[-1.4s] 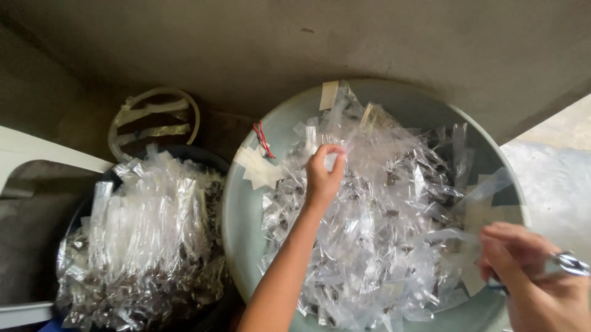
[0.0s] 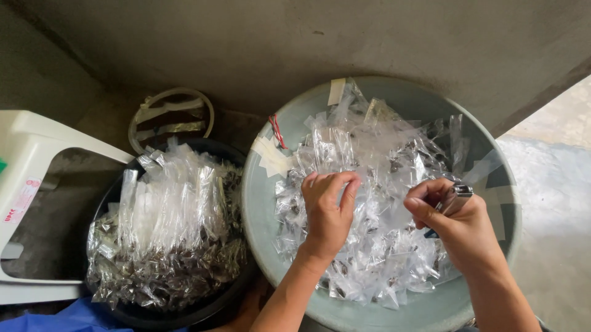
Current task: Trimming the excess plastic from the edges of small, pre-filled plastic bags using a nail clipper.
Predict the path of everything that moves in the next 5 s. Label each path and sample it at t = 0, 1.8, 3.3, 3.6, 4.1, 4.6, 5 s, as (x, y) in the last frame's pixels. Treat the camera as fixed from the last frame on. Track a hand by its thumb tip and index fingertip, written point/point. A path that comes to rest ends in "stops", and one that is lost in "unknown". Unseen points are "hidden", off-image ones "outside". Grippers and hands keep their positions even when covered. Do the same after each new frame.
blue and silver stapler-like clipper: (451, 203) hidden (400, 190) (453, 178) (438, 191) (453, 186) (484, 176)
bunch of small clear plastic bags: (392, 207) (451, 238) (380, 219) (340, 235) (168, 205) hidden hidden
bunch of small clear plastic bags: hidden hidden hidden hidden hidden (422, 187) (433, 177)
left hand: (358, 185)/(357, 179) (336, 136)/(336, 136) (381, 230)/(382, 249) (322, 254)/(323, 252) (172, 220)/(143, 213) (341, 153)/(325, 140) (374, 158)/(376, 152)
right hand: (411, 206)/(413, 203) (496, 248)/(487, 247) (392, 170)/(386, 192) (450, 154)/(443, 168) (425, 194)/(431, 192) (435, 191)/(433, 190) (453, 176)/(448, 169)

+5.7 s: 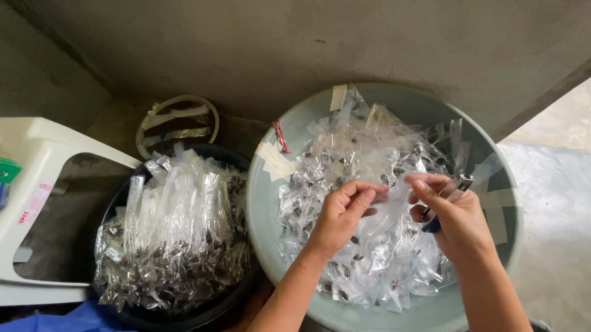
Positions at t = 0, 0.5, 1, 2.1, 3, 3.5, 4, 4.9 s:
blue and silver stapler-like clipper: (450, 195) (453, 194) (534, 202) (400, 227) (523, 206) (452, 206) (418, 214) (395, 197)
bunch of small clear plastic bags: (395, 205) (400, 215) (453, 195) (366, 225) (418, 207) (402, 219) (371, 222) (376, 247)
left hand: (375, 198)/(383, 190) (405, 239)/(406, 243) (358, 206)/(355, 195) (350, 204)/(343, 183) (351, 230)/(351, 224) (345, 195)/(346, 188) (372, 237)/(373, 194) (378, 257)/(377, 263)
right hand: (419, 186)/(412, 184) (420, 202)/(416, 198) (488, 195)/(491, 190) (383, 240)/(380, 236) (471, 203)/(474, 192) (415, 211)/(415, 202) (385, 225)/(383, 223) (382, 174)/(384, 198)

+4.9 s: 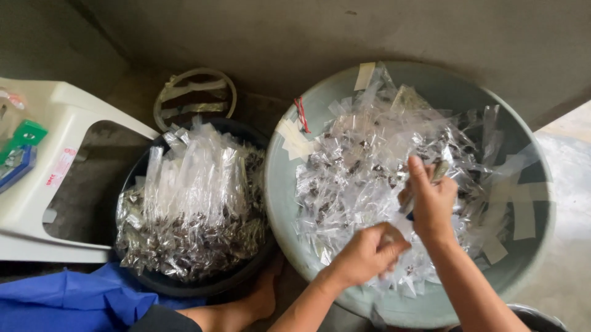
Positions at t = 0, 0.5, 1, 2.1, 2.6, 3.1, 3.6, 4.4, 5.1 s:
blue and silver stapler-like clipper: (428, 182) hidden hidden (440, 227) (472, 203) (488, 190) (452, 188) (585, 183) (476, 185)
bunch of small clear plastic bags: (403, 232) (195, 140) (207, 179) hidden hidden hidden hidden hidden hidden
bunch of small clear plastic bags: hidden hidden hidden hidden hidden hidden (411, 189) (485, 179) (418, 192)
left hand: (405, 242)/(403, 249) (191, 172)/(194, 167) (215, 202)/(190, 195) (365, 203)/(329, 179) (383, 171)/(381, 165) (376, 187)/(364, 176) (410, 171)/(404, 179) (343, 244)/(363, 205) (403, 174)/(403, 165)

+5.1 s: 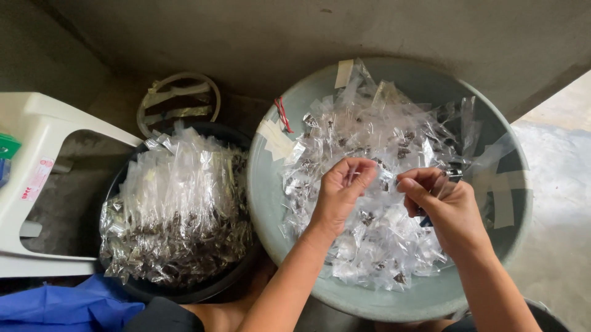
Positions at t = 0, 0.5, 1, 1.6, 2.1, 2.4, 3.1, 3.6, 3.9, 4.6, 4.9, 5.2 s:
blue and silver stapler-like clipper: (445, 184) (448, 185) (447, 185) (445, 187) (434, 195) (434, 200) (548, 201) (541, 196) (528, 194) (442, 182) (449, 177) (445, 183)
bunch of small clear plastic bags: (390, 194) (394, 199) (396, 203) (396, 205) (390, 217) (394, 225) (446, 190) (445, 206) (433, 200) (393, 184) (386, 193) (395, 203)
left hand: (374, 176)/(373, 167) (391, 185)/(374, 173) (400, 200)/(387, 183) (391, 192)/(386, 180) (368, 185)/(378, 153) (400, 222)/(390, 166) (351, 185)/(343, 174) (298, 160)/(300, 158) (307, 180)/(305, 183) (368, 176)/(358, 154) (366, 179)/(357, 167) (353, 177)/(349, 167)
right hand: (406, 185)/(402, 183) (409, 189)/(407, 177) (409, 183)/(407, 180) (409, 188)/(408, 187) (398, 211)/(390, 190) (400, 218)/(410, 225) (485, 197)/(488, 193) (483, 189)/(495, 184) (471, 190)/(483, 184) (408, 186)/(406, 163) (411, 176)/(410, 174) (407, 190)/(406, 188)

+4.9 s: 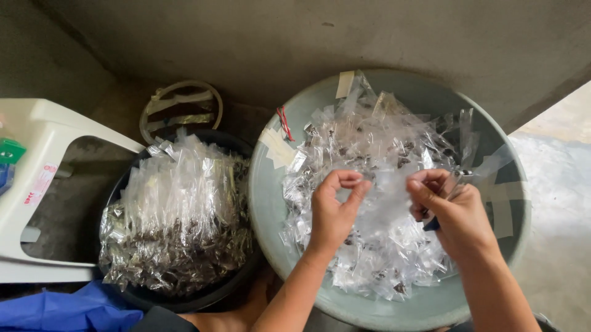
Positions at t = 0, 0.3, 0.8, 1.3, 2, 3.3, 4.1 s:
blue and silver stapler-like clipper: (451, 189) (447, 195) (500, 197) (508, 199) (452, 195) (467, 169) (385, 187)
bunch of small clear plastic bags: (390, 203) (397, 213) (426, 212) (433, 206) (398, 214) (334, 208) hidden
left hand: (370, 189)/(361, 177) (357, 187)/(353, 177) (334, 190)/(337, 180) (337, 192)/(333, 194) (381, 219)/(396, 196) (316, 233)/(318, 233) (258, 186)/(258, 178)
right hand: (414, 187)/(413, 185) (409, 200)/(409, 199) (454, 202)/(456, 201) (460, 197)/(463, 194) (415, 197)/(414, 195) (472, 145)/(463, 163) (376, 201)/(379, 201)

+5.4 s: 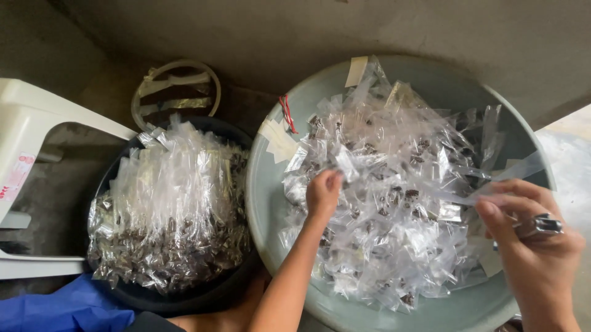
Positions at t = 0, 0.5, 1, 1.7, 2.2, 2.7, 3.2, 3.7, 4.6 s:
blue and silver stapler-like clipper: (537, 227) (467, 218) (541, 222) (521, 226) (489, 203) (521, 211) (543, 223) (472, 218) (475, 218)
bunch of small clear plastic bags: (439, 194) (399, 223) (434, 242) (430, 223) (419, 213) (428, 212) (434, 230) (405, 224) (411, 222)
left hand: (341, 177)/(338, 175) (399, 205)/(389, 185) (388, 262)/(386, 261) (311, 184)/(308, 180) (402, 193)/(398, 172) (402, 207)/(391, 185) (381, 187)/(377, 180) (373, 178)/(369, 170) (405, 211)/(409, 225)
right hand: (482, 211)/(486, 208) (423, 212)/(418, 217) (490, 212)/(498, 209) (467, 221)/(471, 220) (442, 209)/(440, 179) (473, 200)/(471, 191) (488, 222)/(489, 217) (428, 225)/(427, 221) (429, 227)/(421, 195)

